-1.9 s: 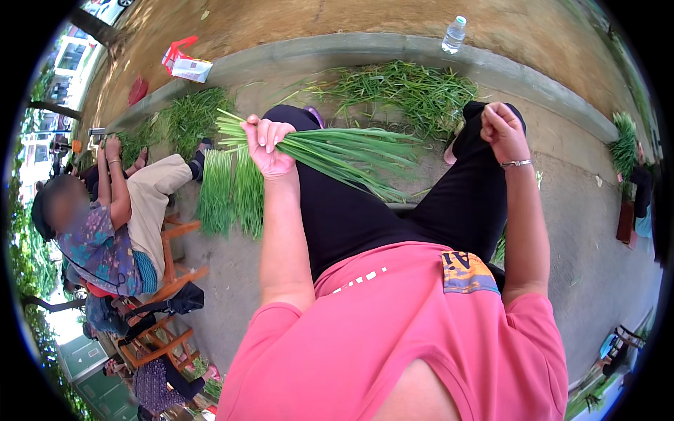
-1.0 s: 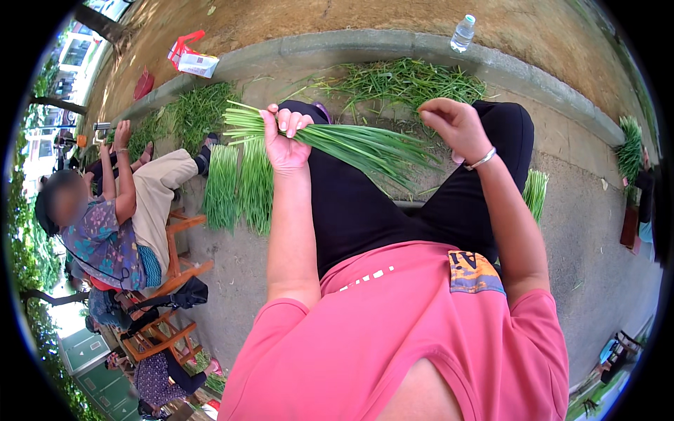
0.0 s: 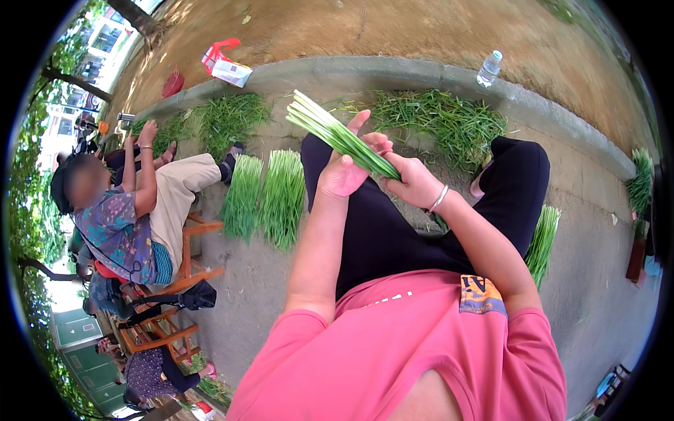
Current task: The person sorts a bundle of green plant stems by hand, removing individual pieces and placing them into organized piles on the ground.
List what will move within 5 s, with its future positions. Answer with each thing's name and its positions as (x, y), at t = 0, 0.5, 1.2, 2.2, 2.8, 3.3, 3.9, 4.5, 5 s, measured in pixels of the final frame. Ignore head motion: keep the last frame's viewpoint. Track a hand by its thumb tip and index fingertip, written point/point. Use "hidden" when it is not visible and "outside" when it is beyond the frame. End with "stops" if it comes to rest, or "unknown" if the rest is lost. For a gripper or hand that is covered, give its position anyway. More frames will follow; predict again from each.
small bunch of green stems: (356, 149) (364, 151) (371, 149) (377, 161) (376, 164) (374, 164) stops
left hand: (346, 158)/(368, 114) (338, 128)/(347, 110) (336, 124)/(347, 126) (305, 133)/(313, 139) (304, 134)/(310, 137) (306, 133)/(314, 136) (309, 133)/(318, 136) stops
right hand: (386, 179)/(385, 171) (403, 159)/(401, 153) (489, 170)/(483, 152) (505, 148)/(500, 152) (507, 148)/(502, 152) (490, 169)/(486, 165) (454, 194)/(458, 190) (481, 150)/(480, 154) (478, 152)/(475, 149)

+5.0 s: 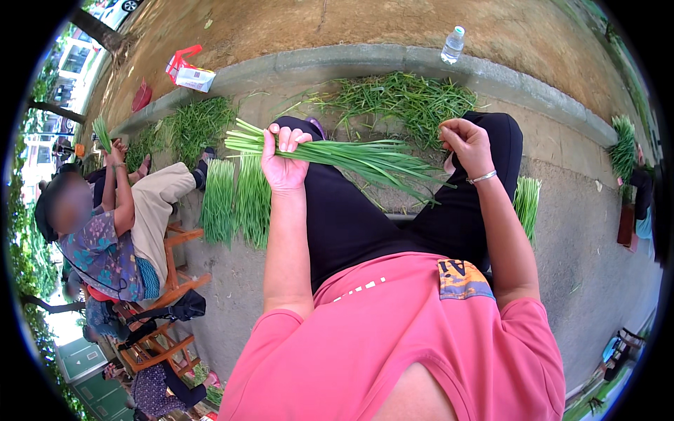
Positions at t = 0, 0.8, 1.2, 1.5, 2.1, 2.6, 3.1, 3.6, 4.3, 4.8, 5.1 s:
left hand: (267, 129)/(275, 132) (266, 130)/(275, 133) (267, 129)/(276, 132) (267, 129)/(275, 131) (269, 128)/(277, 131) (271, 127)/(280, 133) (282, 122)/(292, 128) (306, 127)/(300, 124) (310, 123)/(304, 122) stops
right hand: (444, 130)/(440, 127) (418, 164)/(418, 158) (420, 165)/(420, 161) (417, 170)/(416, 163) (419, 168)/(418, 165) (432, 136)/(436, 138) (376, 150)/(376, 136) (377, 148)/(371, 142) (396, 140)/(395, 135) (387, 158)/(380, 147) (378, 155)/(374, 147)

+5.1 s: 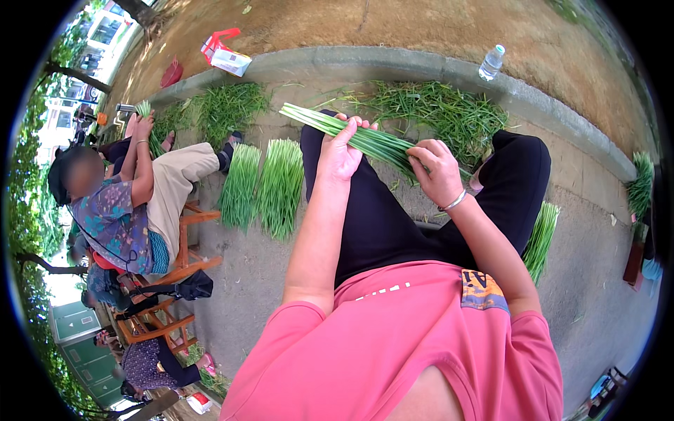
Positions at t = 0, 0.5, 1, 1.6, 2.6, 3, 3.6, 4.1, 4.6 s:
small bunch of green stems: (371, 141) (369, 139) (367, 137) (380, 136) (364, 142) (315, 165) (318, 170) stops
left hand: (354, 121)/(346, 118) (338, 115)/(342, 116) (335, 115)/(340, 116) (317, 116)/(324, 116) (282, 128)/(288, 127) (256, 149)/(258, 146) (267, 155)/(265, 146) stops
right hand: (415, 161)/(412, 153) (401, 177)/(398, 170) (411, 167)/(408, 160) (418, 185)/(415, 176) (466, 164)/(467, 160) (460, 165)/(460, 165) (447, 173)/(446, 170) (448, 175)/(445, 169) (434, 180)/(431, 171)

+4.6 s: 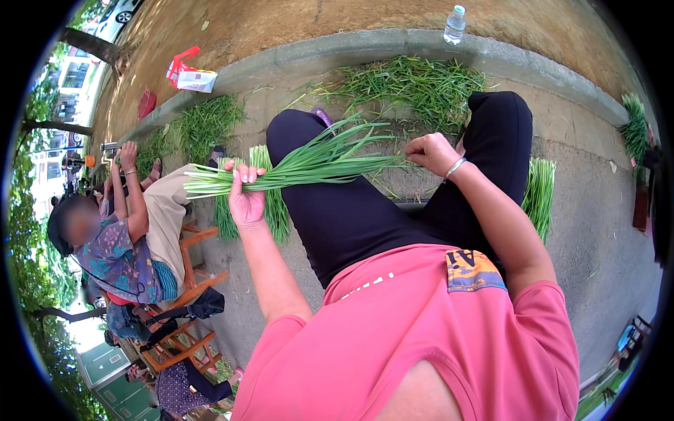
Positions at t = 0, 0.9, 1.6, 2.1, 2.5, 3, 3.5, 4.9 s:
small bunch of green stems: (293, 172) (319, 129) (305, 142) (310, 143) (330, 129) (566, 101) (510, 216) (484, 202)
left hand: (236, 171)/(232, 164) (246, 130)/(248, 127) (254, 128)/(256, 124) (281, 122)/(282, 119) (345, 119)/(345, 110) (413, 154)/(416, 133) (436, 162)/(429, 128) (507, 189)/(509, 149)
right hand: (411, 159)/(407, 150) (442, 115)/(444, 125) (459, 88)/(459, 82) (418, 112)/(421, 103) (370, 161)/(366, 124) (569, 133)/(574, 121) (507, 217)/(514, 217) (463, 201)/(488, 200)

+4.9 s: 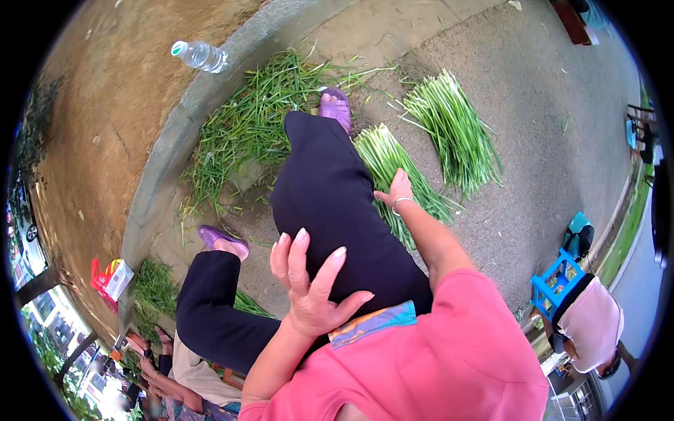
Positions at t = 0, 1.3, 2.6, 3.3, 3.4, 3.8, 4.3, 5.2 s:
thick bundle of green stems: (458, 128) (458, 128) (457, 122) (467, 122) (475, 120) (497, 120) (390, 27) (225, 237)
left hand: (370, 290)/(336, 252) (375, 297)/(367, 273) (378, 310)/(379, 297) (383, 293)/(381, 277) (384, 289)/(381, 268) (385, 285)/(378, 255) (351, 293)/(337, 269) (339, 309)/(339, 305)
right hand: (376, 194)/(401, 167) (453, 126)/(482, 117) (440, 135)/(465, 103) (466, 131)/(479, 110) (472, 131)/(488, 111) (483, 127)/(505, 109) (391, 49)/(406, 12) (250, 239)/(233, 210)

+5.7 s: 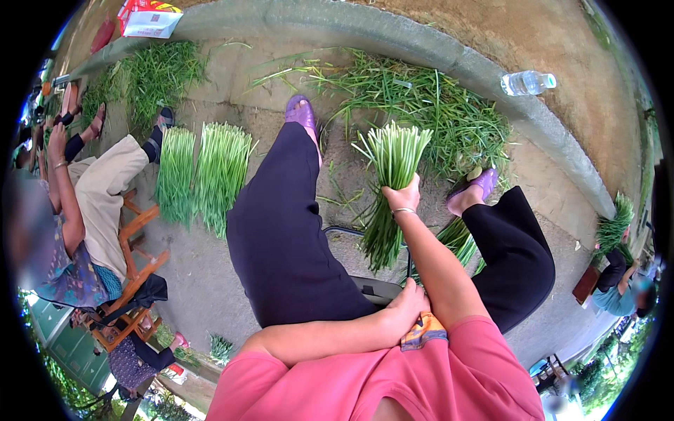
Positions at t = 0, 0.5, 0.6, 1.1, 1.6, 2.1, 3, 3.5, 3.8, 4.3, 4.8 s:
thick bundle of green stems: (392, 189) (371, 186) (375, 181) stops
left hand: (414, 312)/(415, 306) (412, 305)/(414, 298) (417, 307)/(418, 298) (416, 300)/(418, 289) (416, 301)/(418, 295) (464, 309)/(486, 275) (477, 329)/(497, 335) (488, 328)/(501, 334) (489, 327)/(503, 333) (489, 326)/(505, 332) (491, 324)/(508, 330)
right hand: (386, 187)/(411, 171) (380, 180)/(405, 165) (401, 162)/(417, 150) (431, 139)/(439, 127) (392, 211)/(392, 199) (525, 142)/(526, 129) (497, 259)/(505, 261) (500, 252)/(506, 258) (496, 246)/(505, 253) (481, 252)/(504, 250) (482, 251)/(501, 249)

